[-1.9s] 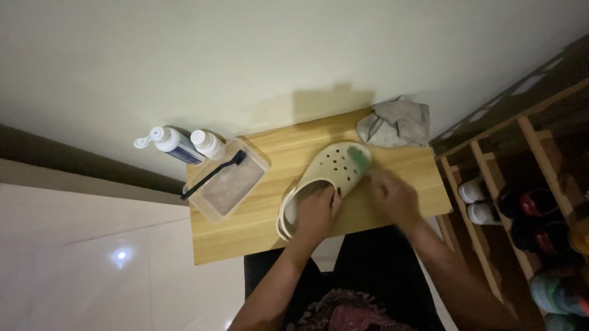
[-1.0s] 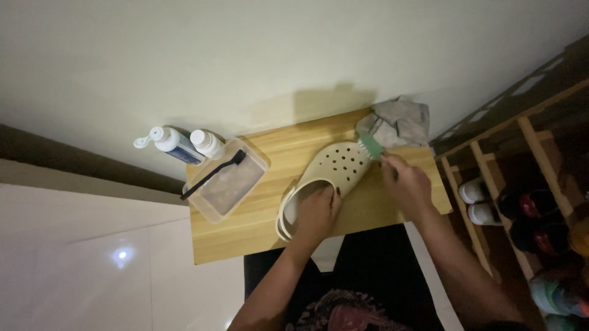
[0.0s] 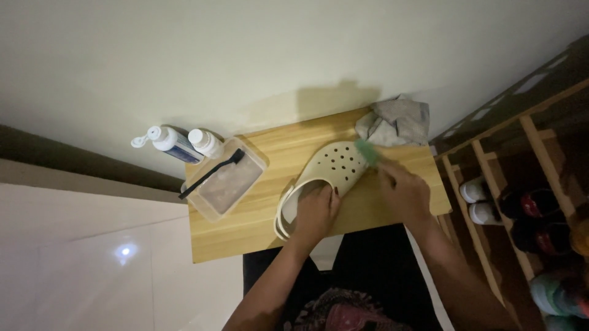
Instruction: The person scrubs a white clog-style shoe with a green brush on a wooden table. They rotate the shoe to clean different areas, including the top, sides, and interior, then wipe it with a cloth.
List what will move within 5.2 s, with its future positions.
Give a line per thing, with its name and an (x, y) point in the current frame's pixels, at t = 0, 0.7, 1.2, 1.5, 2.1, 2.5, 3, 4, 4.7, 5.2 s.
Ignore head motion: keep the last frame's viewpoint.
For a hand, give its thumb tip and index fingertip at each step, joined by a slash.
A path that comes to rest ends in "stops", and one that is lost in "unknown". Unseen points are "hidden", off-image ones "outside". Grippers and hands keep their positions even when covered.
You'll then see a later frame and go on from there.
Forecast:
green scrub brush: (374, 160) (359, 181) (364, 161) (360, 167) (354, 192) (371, 169) (356, 182) (346, 192) (375, 169) (372, 188)
left hand: (336, 193)/(332, 201) (335, 191)/(331, 202) (306, 180)/(305, 188) (308, 182)/(306, 186) (307, 183)/(304, 186) (302, 176)/(302, 180) (298, 176)/(300, 179) (293, 173)/(295, 179) (318, 192)/(319, 195) (335, 202)/(328, 208)
right hand: (381, 175)/(379, 164) (368, 197)/(367, 192) (374, 182)/(368, 166) (372, 187)/(367, 175) (367, 213)/(362, 205) (379, 187)/(374, 180) (367, 200)/(367, 194) (360, 213)/(365, 214) (383, 187)/(380, 180) (380, 209)/(380, 200)

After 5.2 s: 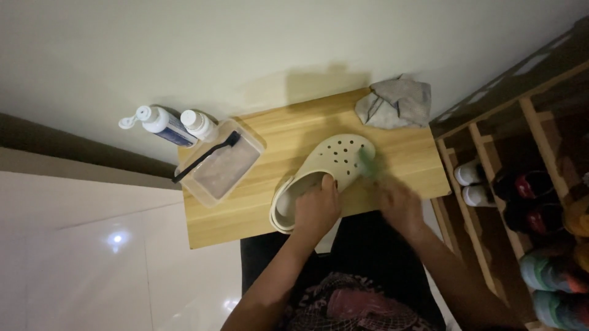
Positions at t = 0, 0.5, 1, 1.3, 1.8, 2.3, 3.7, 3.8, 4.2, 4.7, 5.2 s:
green scrub brush: (372, 172) (368, 169) (364, 170) (371, 166) (363, 172) (359, 178) (362, 173) (380, 160) (355, 178) (360, 166) (379, 157)
right hand: (379, 193)/(379, 184) (374, 190)/(374, 183) (372, 193)/(370, 183) (377, 192)/(381, 183) (372, 198)/(372, 187) (366, 199)/(364, 189) (369, 196)/(371, 188) (386, 179)/(382, 169) (362, 200)/(360, 195) (370, 189)/(369, 183) (389, 179)/(384, 167)

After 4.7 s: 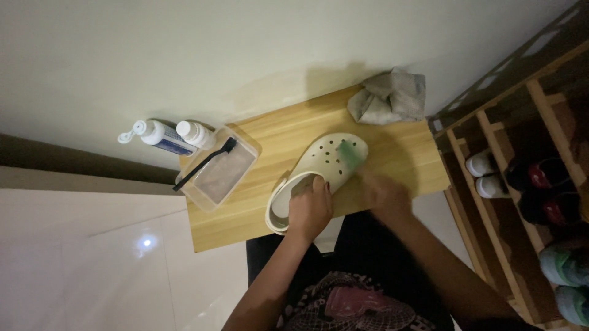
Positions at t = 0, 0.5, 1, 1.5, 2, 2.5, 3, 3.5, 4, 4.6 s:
green scrub brush: (355, 164) (374, 153) (366, 163) (350, 164) (369, 152) (375, 157) (374, 148) (373, 146) stops
right hand: (366, 187)/(365, 180) (385, 175)/(380, 163) (376, 184)/(375, 174) (366, 183)/(362, 174) (380, 166)/(376, 155) (385, 169)/(380, 161) (387, 156)/(382, 149) (385, 154)/(380, 147) (381, 149)/(376, 143) (383, 147)/(377, 141)

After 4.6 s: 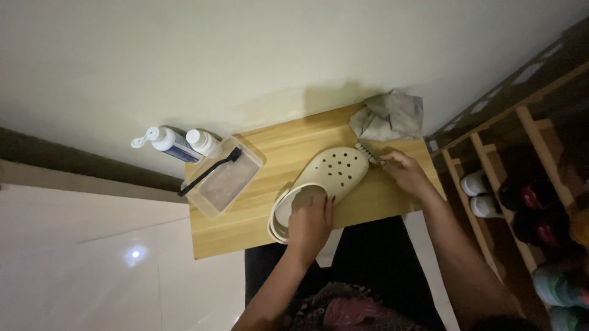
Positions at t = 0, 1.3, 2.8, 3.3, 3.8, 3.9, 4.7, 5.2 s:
green scrub brush: (374, 157) (375, 158) (376, 164) (358, 178) (354, 190) (380, 168) (367, 177) (368, 170)
left hand: (330, 198)/(323, 209) (348, 246)/(347, 253) (332, 201)/(325, 214) (333, 200)/(324, 215) (333, 201)/(325, 213) stops
right hand: (384, 162)/(379, 156) (382, 164)/(378, 166) (387, 177)/(382, 166) (365, 202)/(366, 194) (363, 212)/(358, 198) (383, 190)/(381, 174) (376, 200)/(373, 190) (377, 184)/(370, 180)

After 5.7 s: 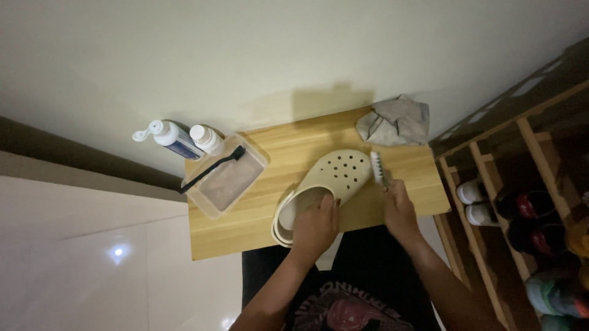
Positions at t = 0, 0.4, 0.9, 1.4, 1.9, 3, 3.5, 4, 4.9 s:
green scrub brush: (380, 176) (371, 187) (365, 185) (381, 177) (373, 179) (360, 185) (358, 188) (371, 180) (358, 188)
right hand: (389, 190)/(381, 186) (384, 202)/(377, 195) (374, 208)/(373, 200) (391, 199)/(388, 182) (381, 201)/(378, 182) (368, 204)/(369, 198) (367, 210)/(365, 197) (377, 202)/(379, 193) (367, 205)/(362, 194)

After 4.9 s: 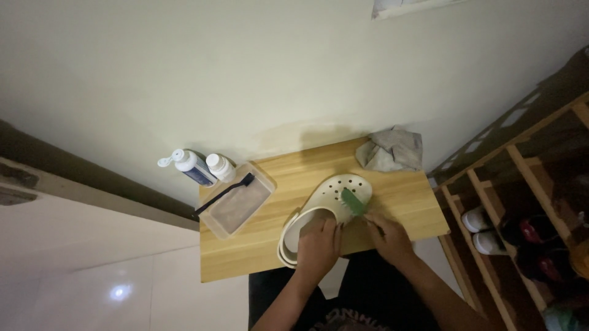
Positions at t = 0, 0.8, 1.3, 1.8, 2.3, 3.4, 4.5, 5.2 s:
green scrub brush: (359, 210) (362, 204) (378, 195) (367, 203) (355, 217) (355, 213) (358, 209) (384, 204)
right hand: (369, 225)/(364, 215) (371, 221)/(367, 214) (385, 211)/(381, 204) (375, 219)/(373, 219) (362, 234)/(359, 220) (368, 232)/(365, 232) (370, 231)/(364, 222) (391, 218)/(389, 208)

